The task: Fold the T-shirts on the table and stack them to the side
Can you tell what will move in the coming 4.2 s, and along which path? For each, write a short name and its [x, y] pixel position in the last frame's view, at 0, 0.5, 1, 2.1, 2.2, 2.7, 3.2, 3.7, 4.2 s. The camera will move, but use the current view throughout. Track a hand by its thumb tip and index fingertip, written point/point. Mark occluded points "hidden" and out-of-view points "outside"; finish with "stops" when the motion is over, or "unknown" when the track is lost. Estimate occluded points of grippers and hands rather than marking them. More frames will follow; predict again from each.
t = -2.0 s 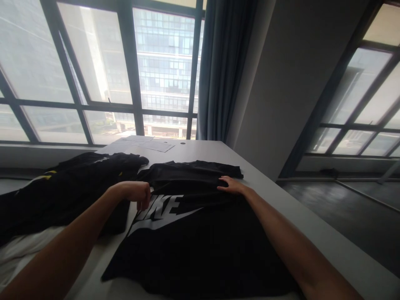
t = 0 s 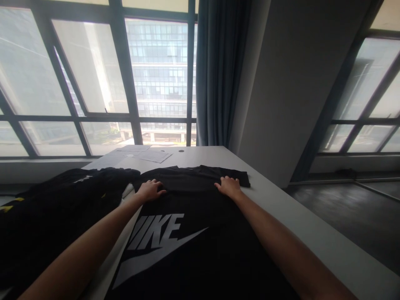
black Nike T-shirt: [194, 229] [203, 241] [200, 252] [202, 283] [202, 287] [200, 277] [199, 273] [210, 269] [218, 271]
left hand: [164, 189]/[161, 184] [159, 205]/[157, 194] [152, 216]/[152, 207] [148, 220]/[142, 223] [147, 218]/[143, 219] [128, 201]/[125, 201] [136, 190]/[130, 191] [181, 181]/[180, 172] [192, 192]/[192, 183]
right hand: [214, 183]/[220, 180] [228, 197]/[231, 188] [239, 219]/[238, 202] [248, 216]/[251, 217] [248, 215]/[247, 213] [246, 207]/[247, 204] stops

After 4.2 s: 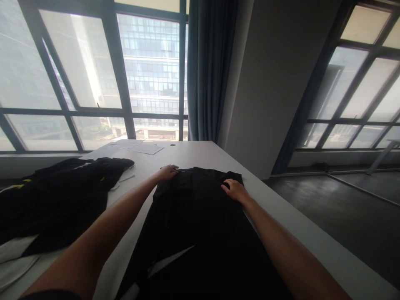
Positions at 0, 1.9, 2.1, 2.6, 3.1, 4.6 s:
black Nike T-shirt: [197, 232] [190, 229] [185, 228] [175, 226] [176, 226] [174, 221]
left hand: [178, 175]/[179, 169] [165, 187]/[163, 180] [165, 186]/[161, 177] [151, 175]/[152, 170] [156, 179]/[154, 174] [157, 172]/[156, 173]
right hand: [222, 185]/[223, 183] [213, 166]/[214, 167] [193, 161]/[195, 162] [164, 176]/[167, 178] [175, 181]/[179, 174] [173, 183]/[174, 185]

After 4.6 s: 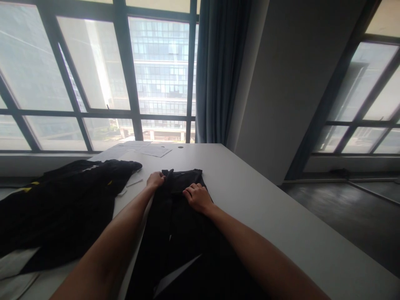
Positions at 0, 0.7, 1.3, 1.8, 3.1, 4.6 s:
black Nike T-shirt: [184, 233] [184, 234] [184, 235] [181, 228] [182, 196] [187, 206]
left hand: [166, 176]/[164, 178] [165, 178]/[165, 173] [182, 189]/[181, 185] [179, 188]/[179, 180] [170, 194]/[162, 192] [165, 254]/[173, 240]
right hand: [184, 191]/[185, 192] [184, 190]/[186, 190] [182, 193]/[186, 186] [179, 201]/[184, 188] [201, 187]/[207, 181] [207, 218]/[203, 209]

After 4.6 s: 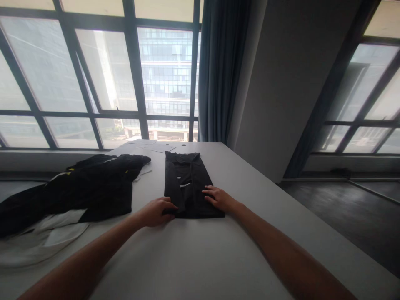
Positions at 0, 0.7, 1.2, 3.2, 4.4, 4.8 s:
black Nike T-shirt: [189, 187] [190, 188] [186, 186] [182, 189] [178, 189] [188, 183]
left hand: [173, 216]/[178, 209] [163, 209]/[169, 208] [168, 220]/[172, 204] [163, 204]/[168, 188] [166, 200]/[165, 190] [166, 211]/[170, 195]
right hand: [205, 197]/[202, 191] [219, 200]/[210, 194] [214, 194]/[209, 192] [205, 180]/[200, 176] [184, 193]/[185, 183] [196, 188]/[197, 180]

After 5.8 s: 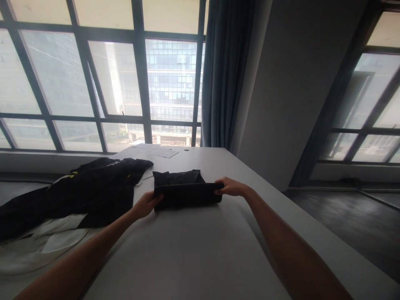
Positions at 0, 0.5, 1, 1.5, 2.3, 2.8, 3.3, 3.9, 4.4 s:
black Nike T-shirt: [184, 191] [173, 207] [174, 206] [178, 205] [178, 201] [178, 204] [179, 203] [232, 181] [237, 178]
left hand: [165, 197]/[162, 201] [155, 185]/[153, 185] [154, 188]/[153, 187] [154, 193]/[151, 188] [156, 190]/[155, 175] [166, 200]/[168, 188] [166, 200]/[161, 190] [167, 209]/[167, 199] [167, 209]/[166, 199]
right hand: [214, 194]/[215, 191] [201, 190]/[201, 180] [197, 193]/[195, 189] [197, 195]/[200, 191] [203, 189]/[197, 183] [189, 197]/[190, 186] [189, 202]/[191, 192] [217, 192]/[225, 184] [227, 188]/[231, 187]

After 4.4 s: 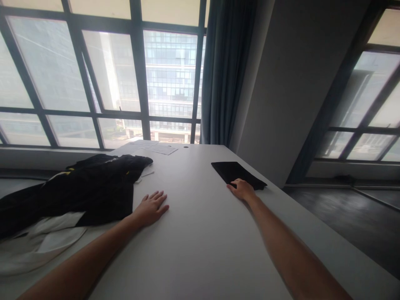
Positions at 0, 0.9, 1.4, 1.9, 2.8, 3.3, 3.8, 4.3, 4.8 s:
black T-shirt with small white print: [91, 182] [91, 182] [91, 182] [105, 184] [181, 183] [190, 180] [196, 183] [200, 186] [188, 211]
plain black garment: hidden hidden hidden hidden [144, 173] [139, 189] [125, 178] [125, 185] [125, 185]
left hand: [167, 206]/[167, 196] [152, 190]/[150, 186] [143, 171]/[145, 169] [161, 175]/[159, 176] [180, 182]/[182, 180] [137, 195]/[146, 186] [139, 183]/[136, 177] [185, 204]/[187, 204] [193, 184]/[195, 172]
right hand: [227, 185]/[231, 184] [233, 182]/[236, 177] [232, 182]/[232, 179] [185, 186]/[186, 190] [212, 168]/[212, 164] [221, 175]/[225, 166] [222, 180]/[222, 179] [224, 175]/[224, 171] [209, 182]/[200, 177]

